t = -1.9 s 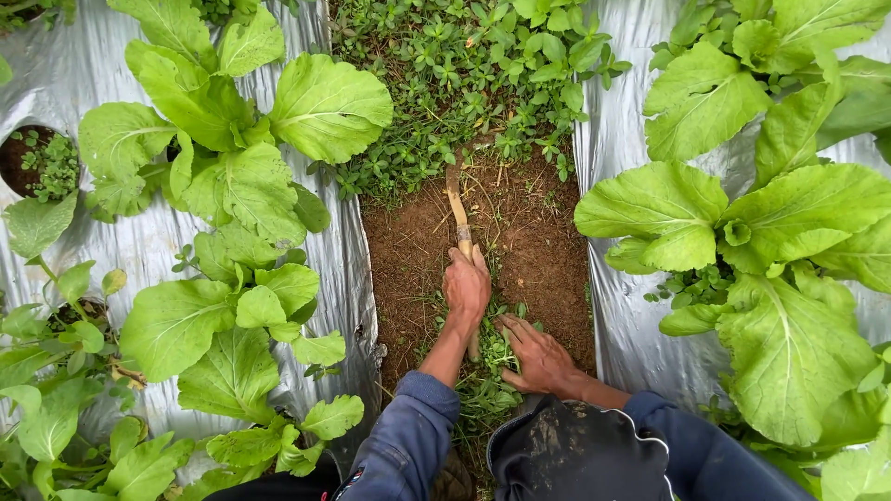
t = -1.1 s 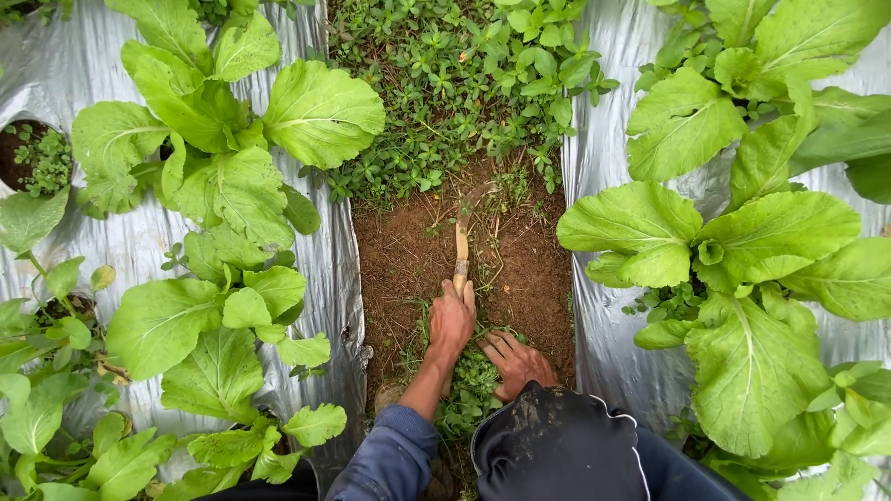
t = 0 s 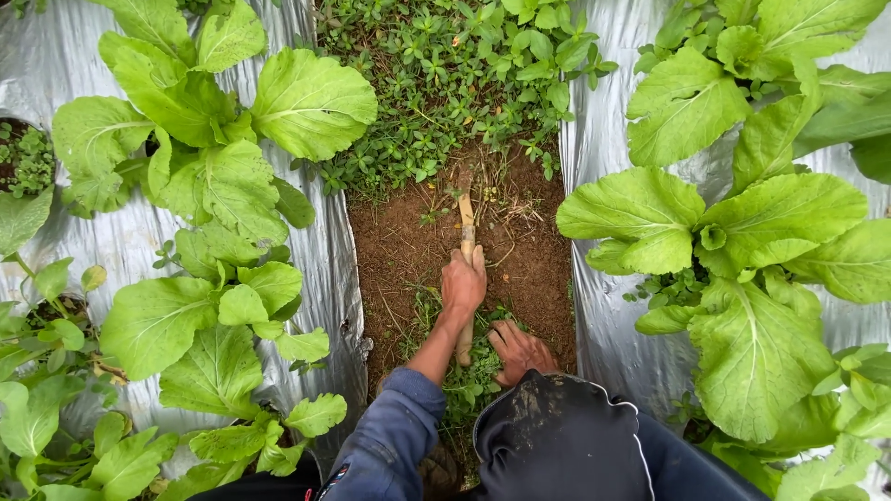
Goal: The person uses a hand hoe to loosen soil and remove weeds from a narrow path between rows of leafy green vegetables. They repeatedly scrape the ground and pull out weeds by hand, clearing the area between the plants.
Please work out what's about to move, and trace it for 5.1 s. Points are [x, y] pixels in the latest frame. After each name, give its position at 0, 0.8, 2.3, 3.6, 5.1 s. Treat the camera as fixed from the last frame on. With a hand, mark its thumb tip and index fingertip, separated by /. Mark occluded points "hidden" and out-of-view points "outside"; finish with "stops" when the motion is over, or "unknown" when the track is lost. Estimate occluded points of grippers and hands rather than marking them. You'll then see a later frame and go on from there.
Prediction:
curved hand hoe with wooden handle: [468, 239] [488, 260] [450, 248] [469, 279] [458, 297]
left hand: [479, 251]/[474, 262] [501, 276]/[493, 290] [462, 266]/[447, 273] [475, 302]/[459, 297] [461, 321]/[445, 313]

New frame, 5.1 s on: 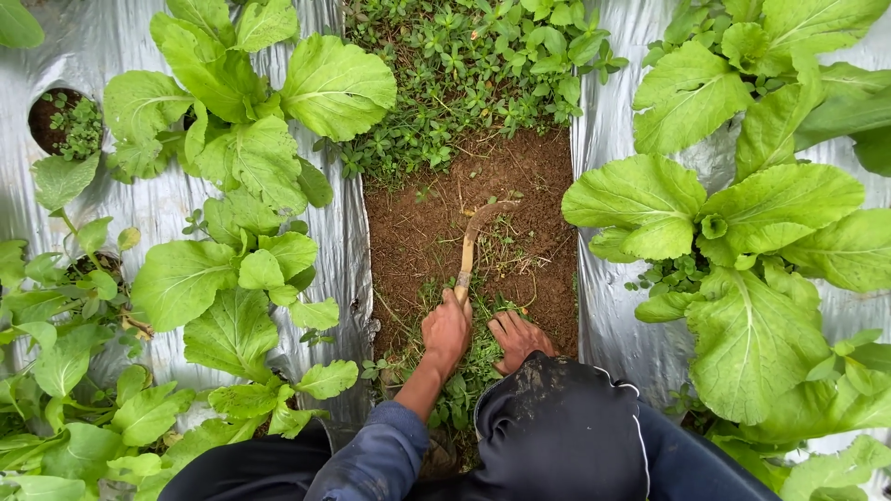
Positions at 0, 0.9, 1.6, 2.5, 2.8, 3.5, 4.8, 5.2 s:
curved hand hoe with wooden handle: [464, 280] [440, 261] [451, 254] [451, 305] [418, 276] [369, 280] [388, 259] [389, 272]
pile of cut green weeds: [471, 362] [471, 362] [471, 362] [477, 338] [494, 278] [461, 323] [416, 319] [416, 319]
left hand: [466, 302]/[450, 295] [451, 282]/[436, 280] [463, 275]/[449, 276] [449, 332]/[439, 321] [430, 301]/[417, 294] [361, 296]/[346, 288] [393, 276]/[388, 277] [396, 288]/[385, 285]
right hand: [487, 360]/[487, 320] [487, 365]/[487, 320] [489, 363]/[488, 321] [502, 340]/[497, 306] [510, 254]/[529, 196] [491, 322]/[489, 295] [462, 234]/[466, 212] [384, 172]/[389, 161]

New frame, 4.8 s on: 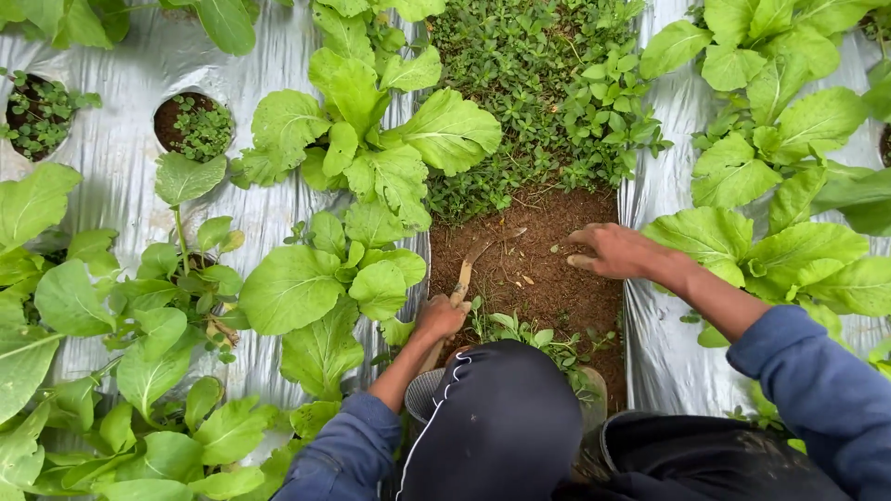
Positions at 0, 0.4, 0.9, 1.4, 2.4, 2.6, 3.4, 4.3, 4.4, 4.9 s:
curved hand hoe with wooden handle: [458, 294] [444, 309] [451, 318] [450, 317] [450, 322] [449, 322] [448, 317] [451, 319] [447, 319] [447, 327]
left hand: [464, 309]/[454, 312] [455, 325]/[436, 323] [458, 331]/[433, 326] [455, 340]/[435, 321] [458, 339]/[450, 322] [459, 342]/[448, 323] [452, 343]/[436, 321] [462, 338]/[443, 331] [455, 330]/[440, 326] [457, 350]/[441, 351]
right hand: [571, 261]/[565, 246] [503, 207]/[500, 199] [450, 204]/[442, 200] [468, 213]/[473, 213] [469, 199]/[462, 195] [472, 195]/[482, 201] [466, 276]/[471, 270] [465, 227]/[460, 224] [478, 220]/[471, 221] [473, 202]/[464, 189]

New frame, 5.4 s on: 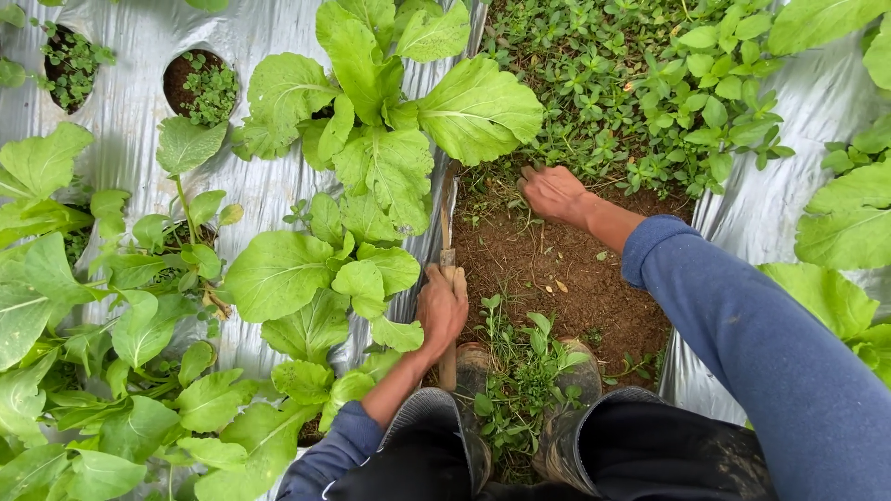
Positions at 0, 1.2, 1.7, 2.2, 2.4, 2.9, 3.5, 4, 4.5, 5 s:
curved hand hoe with wooden handle: [447, 260] [481, 299] [490, 291] [490, 305] [484, 303] [470, 284] [466, 268] [495, 250] [489, 215] [487, 213]
small tuft of thin weeds: [518, 195] [527, 222] [532, 223] [539, 225] [556, 221] [508, 202] [508, 179] [576, 235] [560, 235] [560, 235]
left hand: [466, 275]/[446, 275] [493, 322]/[482, 313] [503, 313]/[499, 312] [500, 333]/[495, 328] [494, 329]/[481, 315] [488, 310]/[466, 295] [483, 292]/[465, 281] [506, 265]/[491, 268] [502, 228]/[492, 234] [499, 231]/[490, 238]
right hand: [529, 193]/[531, 188] [541, 223]/[535, 224] [544, 226]/[531, 218] [548, 227]/[549, 222] [567, 221]/[570, 218] [516, 191]/[508, 186] [530, 166]/[537, 172] [601, 248]/[595, 248] [588, 243]/[599, 250] [579, 244]/[596, 252]

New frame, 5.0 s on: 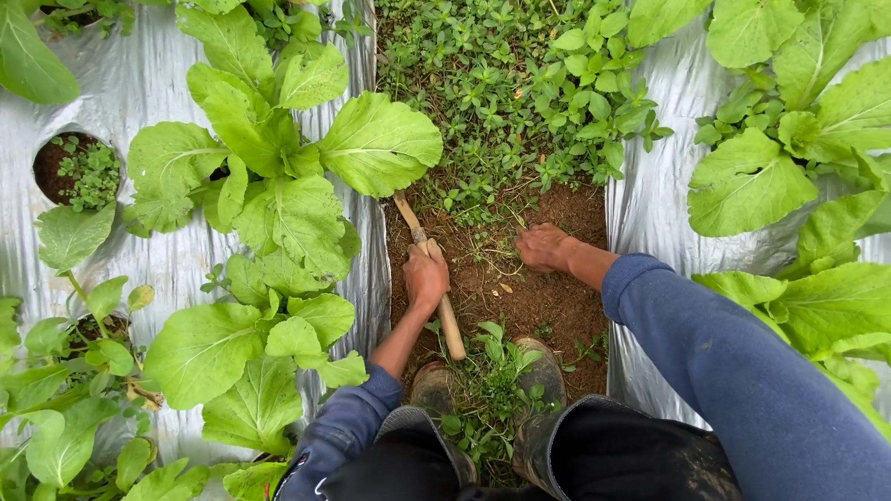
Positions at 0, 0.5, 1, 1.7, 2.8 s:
curved hand hoe with wooden handle: [419, 237] [422, 236] [423, 249] [443, 251] [454, 297]
left hand: [434, 253]/[428, 260] [435, 251]/[432, 261] [439, 257]/[436, 267] [455, 262]/[450, 270] [466, 313]/[456, 317]

